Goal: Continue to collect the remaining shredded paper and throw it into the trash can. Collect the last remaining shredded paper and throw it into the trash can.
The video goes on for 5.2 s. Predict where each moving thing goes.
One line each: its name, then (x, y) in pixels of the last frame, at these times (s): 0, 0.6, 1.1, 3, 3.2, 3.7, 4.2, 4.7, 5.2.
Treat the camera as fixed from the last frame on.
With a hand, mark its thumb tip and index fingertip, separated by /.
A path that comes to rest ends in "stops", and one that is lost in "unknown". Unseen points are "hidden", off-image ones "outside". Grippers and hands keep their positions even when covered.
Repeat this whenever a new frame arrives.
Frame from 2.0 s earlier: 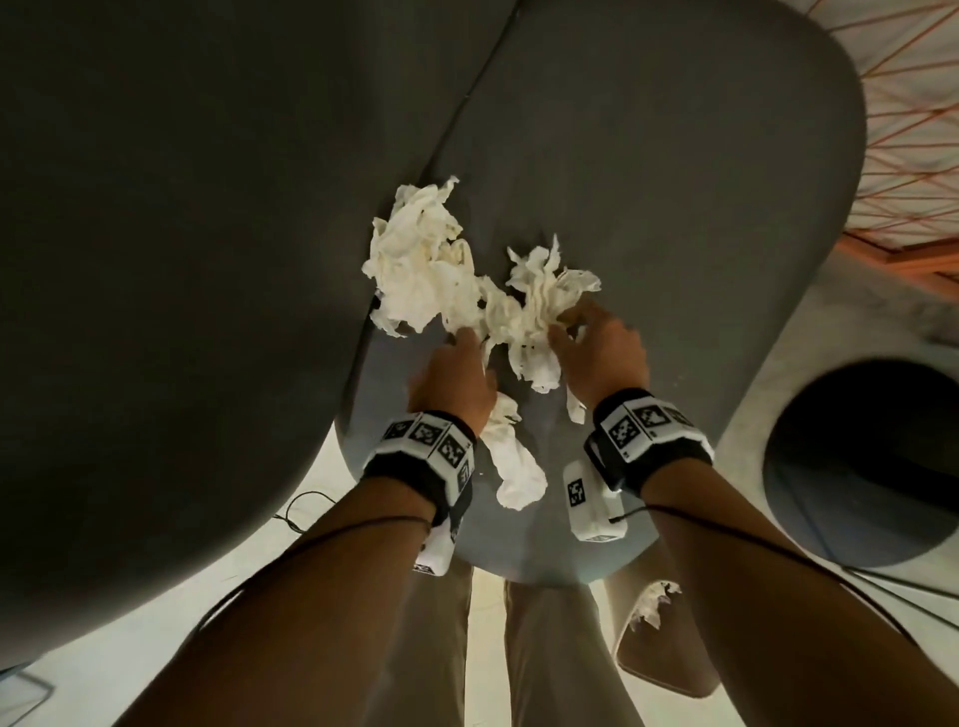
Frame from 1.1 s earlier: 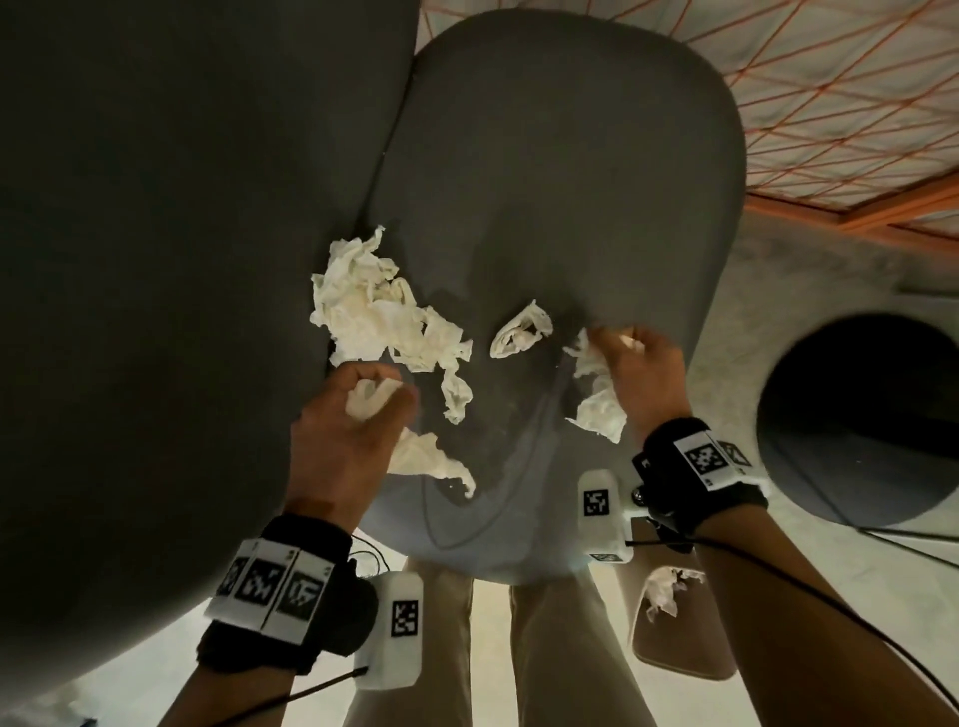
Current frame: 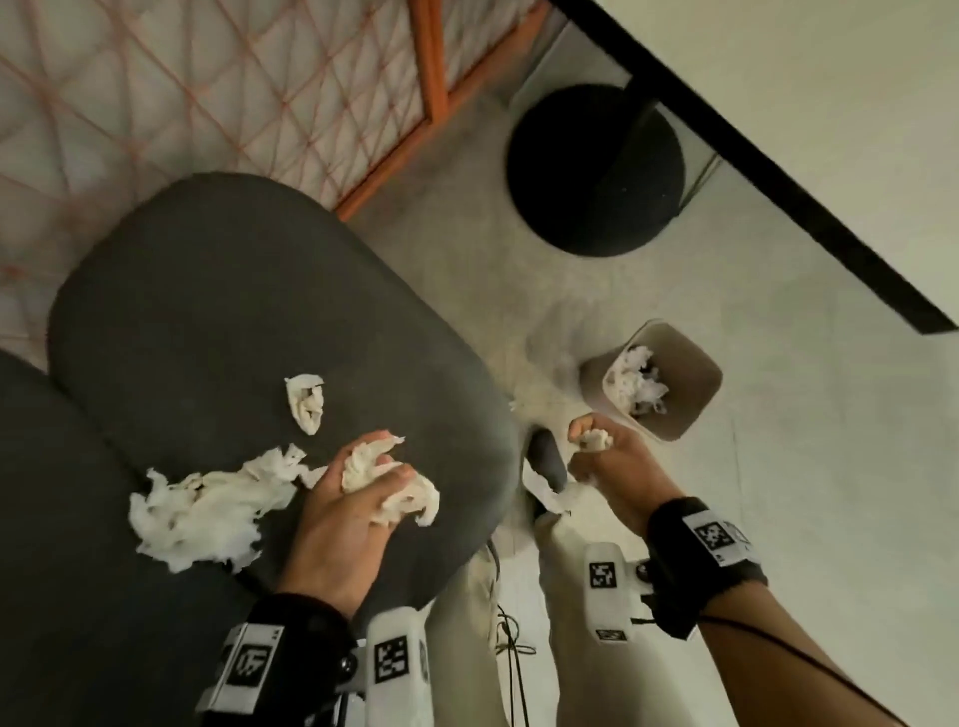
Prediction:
crumpled white paper wad: (390, 480) (630, 445) (695, 379) hidden hidden hidden hidden hidden hidden
white paper wad with trailing strip: (569, 462) (681, 527) (722, 436) hidden hidden hidden hidden hidden hidden
large clump of shredded white paper: (205, 520) (205, 520) (205, 520) (205, 520) (205, 520) (215, 494) (237, 483) (240, 524) (299, 515)
bunch of torn white paper scraps: (279, 472) (279, 472) (279, 472) (279, 472) (279, 472) (288, 459) (313, 445) (346, 404) (366, 417)
left hand: (409, 475)/(402, 436) (645, 428)/(649, 420) (690, 398)/(709, 365) unknown
right hand: (578, 472)/(575, 446) (706, 522)/(706, 506) (738, 402)/(736, 408) unknown

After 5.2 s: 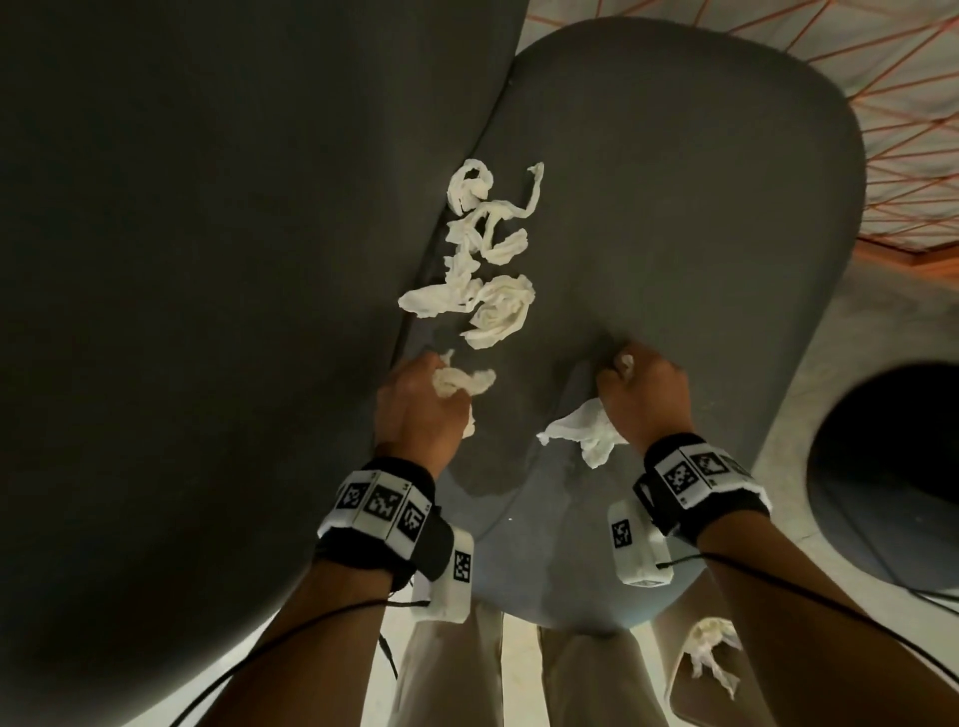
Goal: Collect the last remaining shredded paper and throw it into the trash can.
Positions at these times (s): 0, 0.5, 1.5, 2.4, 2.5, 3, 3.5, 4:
large clump of shredded white paper: (458, 387) (450, 333) (451, 427) (534, 376) (537, 381) (522, 498) (532, 520) (588, 662)
bunch of torn white paper scraps: (596, 417) (561, 369) (609, 374) (627, 408) (644, 430) (763, 531) (690, 694) outside
left hand: (461, 390)/(450, 378) (462, 331)/(450, 321) (479, 430)/(446, 427) (560, 407)/(546, 396) (558, 413)/(546, 408) (566, 493)/(593, 517) (633, 596)/(573, 593) outside
right hand: (607, 370)/(618, 385) (529, 314)/(535, 291) (601, 332)/(599, 360) (647, 385)/(641, 382) (679, 399)/(679, 385) (764, 489)/(791, 491) outside/(751, 724) outside

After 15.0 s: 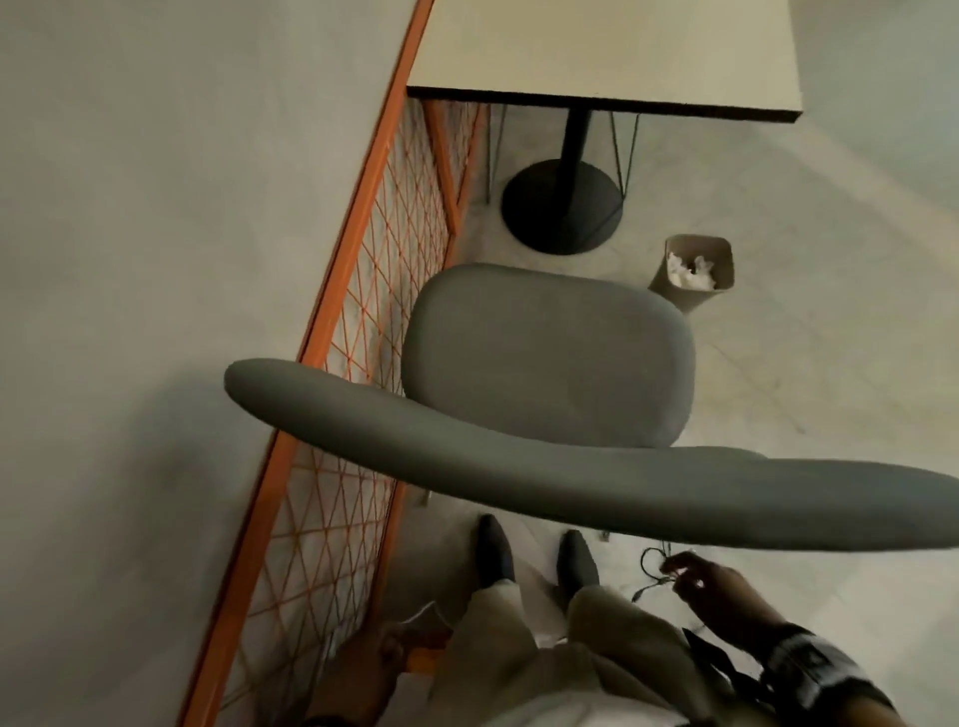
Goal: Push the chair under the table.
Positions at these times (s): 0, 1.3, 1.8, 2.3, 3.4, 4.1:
gray padded chair: (547, 375) (551, 363) (560, 348) (561, 283) (582, 184) (585, 184)

